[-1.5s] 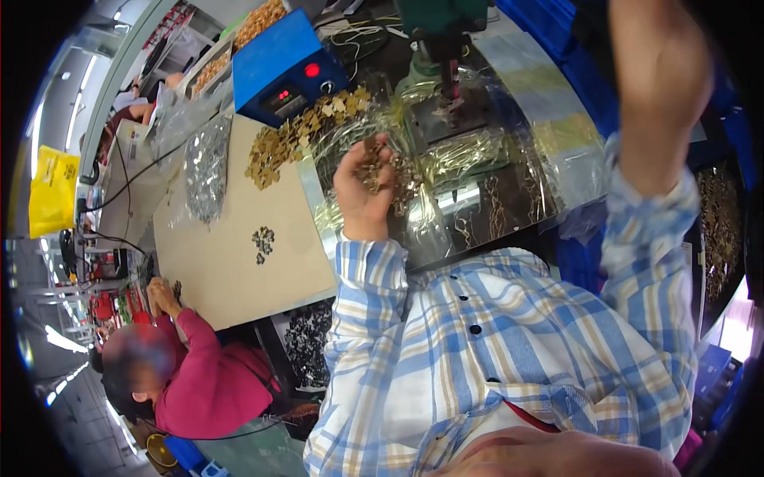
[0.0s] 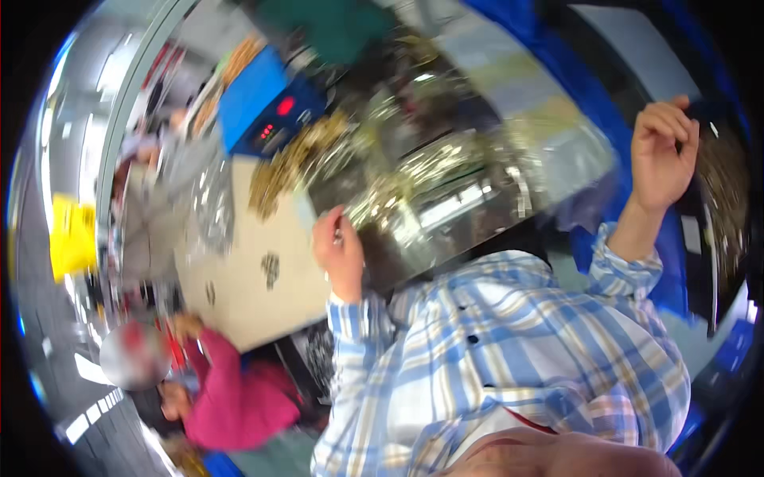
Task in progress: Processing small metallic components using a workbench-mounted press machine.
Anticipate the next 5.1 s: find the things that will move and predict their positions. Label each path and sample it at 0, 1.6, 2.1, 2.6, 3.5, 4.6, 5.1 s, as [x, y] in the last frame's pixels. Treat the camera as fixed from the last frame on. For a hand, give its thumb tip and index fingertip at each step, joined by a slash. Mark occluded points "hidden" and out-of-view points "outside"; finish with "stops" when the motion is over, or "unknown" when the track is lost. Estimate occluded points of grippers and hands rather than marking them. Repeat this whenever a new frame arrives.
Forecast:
left hand: [345, 220]/[342, 211] [401, 142]/[400, 138] [399, 142]/[398, 140] [359, 183]/[362, 181] [353, 183]/[352, 181] [402, 143]/[403, 142] [398, 141]/[398, 140]

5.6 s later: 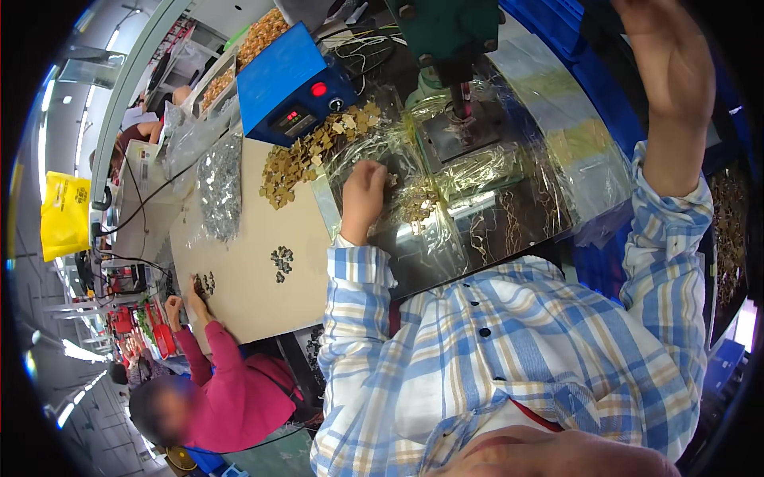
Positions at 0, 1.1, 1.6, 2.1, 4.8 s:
left hand: [384, 168]/[380, 170] [453, 137]/[450, 136] [445, 134]/[446, 134] [401, 190]/[401, 187] [394, 168]/[393, 168]

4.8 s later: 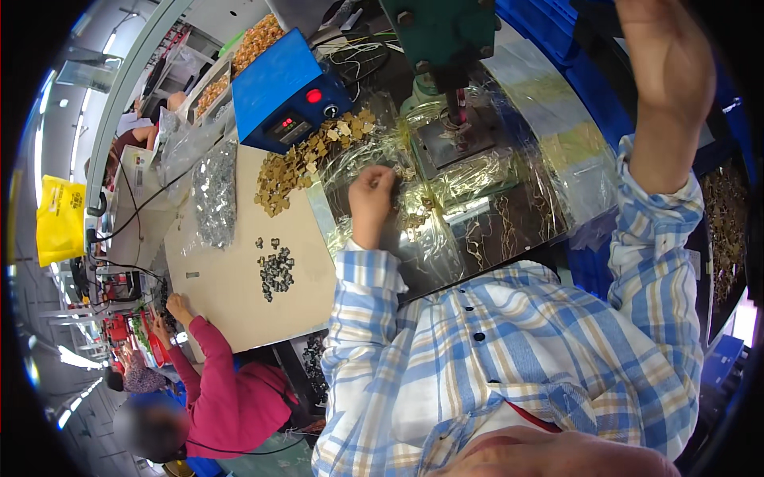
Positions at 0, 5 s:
left hand: [389, 174]/[389, 174] [388, 194]/[386, 190]

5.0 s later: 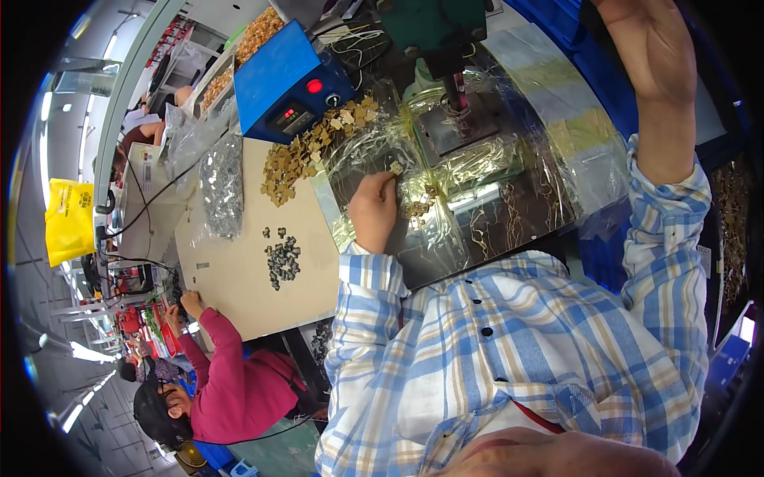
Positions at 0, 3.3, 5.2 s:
left hand: [392, 182]/[390, 178] [380, 191]/[388, 191] [448, 128]/[448, 126]

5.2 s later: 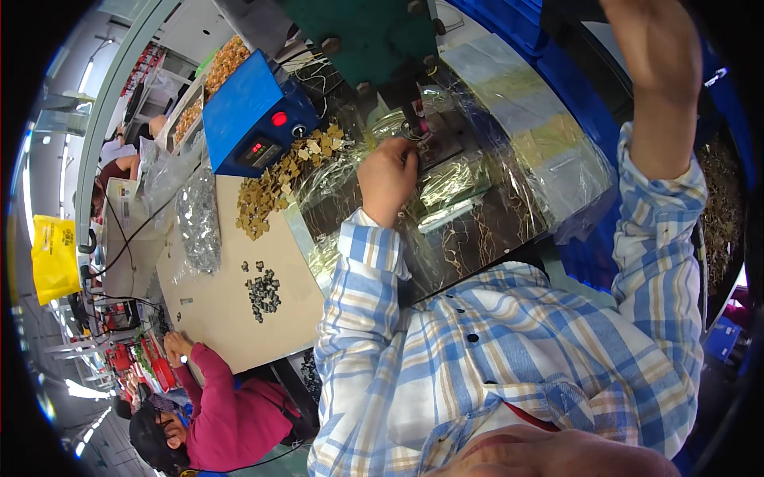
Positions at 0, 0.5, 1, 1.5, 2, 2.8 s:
left hand: [409, 153]/[409, 150] [414, 149]/[412, 147] [332, 198]/[339, 195] [529, 214]/[525, 206] [413, 230]/[411, 227] [388, 250]/[380, 244]

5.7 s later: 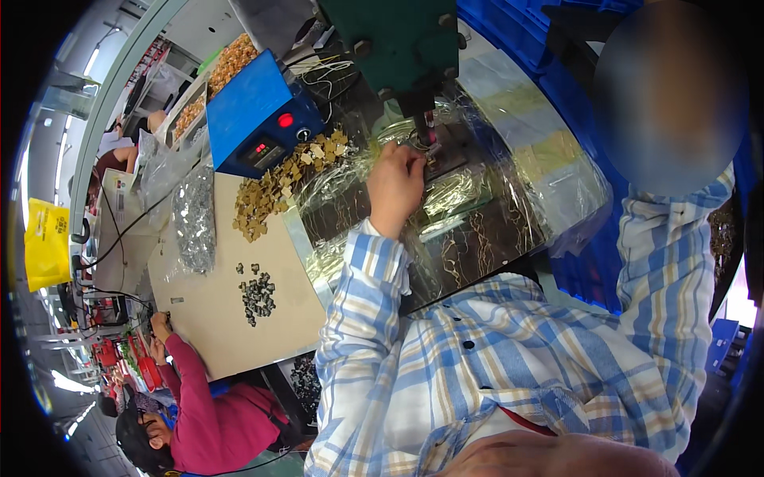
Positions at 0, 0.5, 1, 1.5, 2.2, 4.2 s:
left hand: [420, 161]/[415, 158] [419, 160]/[414, 159] [385, 226]/[381, 222] [395, 234]/[392, 231] [399, 171]/[401, 164] [407, 161]/[405, 158]

